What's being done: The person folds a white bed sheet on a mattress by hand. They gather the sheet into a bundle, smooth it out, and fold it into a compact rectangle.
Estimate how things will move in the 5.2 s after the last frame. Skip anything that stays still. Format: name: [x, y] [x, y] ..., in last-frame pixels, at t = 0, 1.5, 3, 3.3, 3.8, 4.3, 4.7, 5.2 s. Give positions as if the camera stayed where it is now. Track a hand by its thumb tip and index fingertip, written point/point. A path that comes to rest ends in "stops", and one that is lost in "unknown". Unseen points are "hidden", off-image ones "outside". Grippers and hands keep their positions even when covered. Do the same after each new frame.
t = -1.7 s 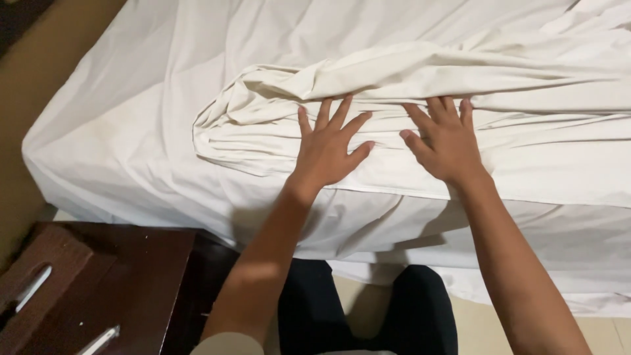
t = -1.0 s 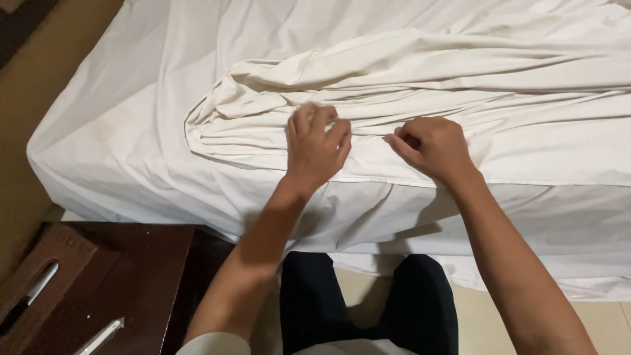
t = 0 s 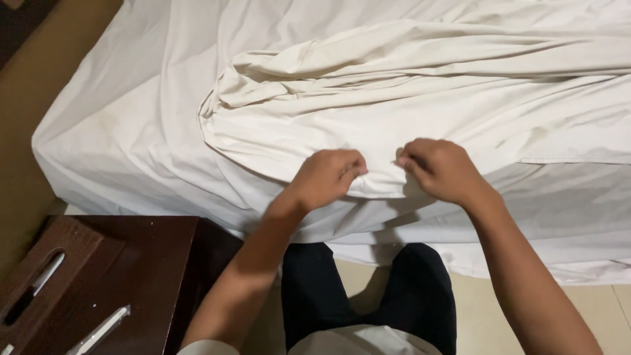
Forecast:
bunched off-white bed sheet: [404, 104] [400, 101] [408, 119] [407, 119] [399, 114] [398, 113] [400, 109] [408, 100]
left hand: [364, 169]/[362, 168] [366, 115]/[359, 81] [360, 122]/[356, 118] [360, 131]/[357, 111] [369, 120]/[367, 97] [357, 108]/[357, 110] [357, 103]/[357, 108] [363, 107]/[352, 120]
right hand: [399, 163]/[405, 160] [386, 111]/[403, 71] [401, 114]/[404, 111] [400, 121]/[398, 97] [400, 110]/[399, 100] [396, 100]/[402, 94] [398, 102]/[406, 105] [391, 109]/[393, 116]

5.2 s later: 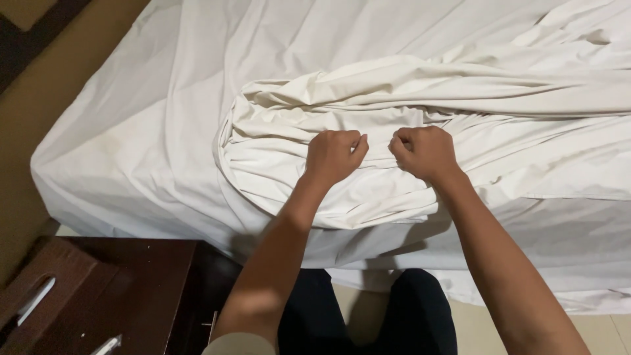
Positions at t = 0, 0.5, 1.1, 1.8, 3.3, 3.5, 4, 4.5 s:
bunched off-white bed sheet: [412, 133] [409, 132] [397, 143] [394, 151] [402, 153] [392, 153] [388, 155] [407, 165]
left hand: [367, 138]/[355, 151] [369, 146]/[362, 103] [354, 136]/[353, 119] [350, 139]/[346, 136] [366, 153]/[363, 106] [363, 149]/[361, 111] [355, 130]/[351, 127] [364, 156]/[361, 157]
right hand: [395, 141]/[397, 148] [390, 142]/[398, 97] [376, 143]/[392, 109] [397, 137]/[405, 132] [377, 150]/[386, 114] [373, 148]/[384, 110] [392, 126]/[393, 119] [394, 155]/[402, 159]

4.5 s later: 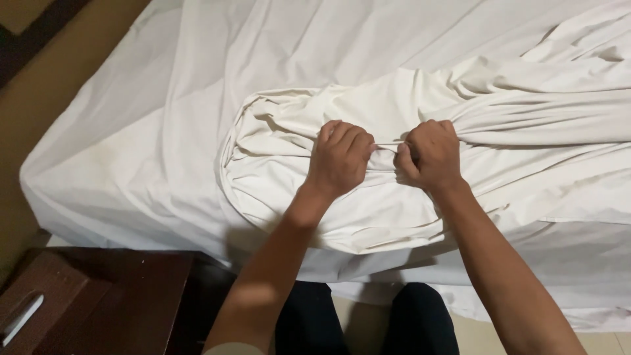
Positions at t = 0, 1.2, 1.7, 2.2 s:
bunched off-white bed sheet: [414, 153] [424, 145] [412, 144] [401, 146]
left hand: [373, 144]/[369, 145] [387, 153]/[374, 103] [375, 135]/[369, 100] [361, 112]/[360, 105]
right hand: [402, 144]/[409, 147] [391, 148]/[407, 93] [384, 131]/[397, 90] [399, 105]/[401, 92]

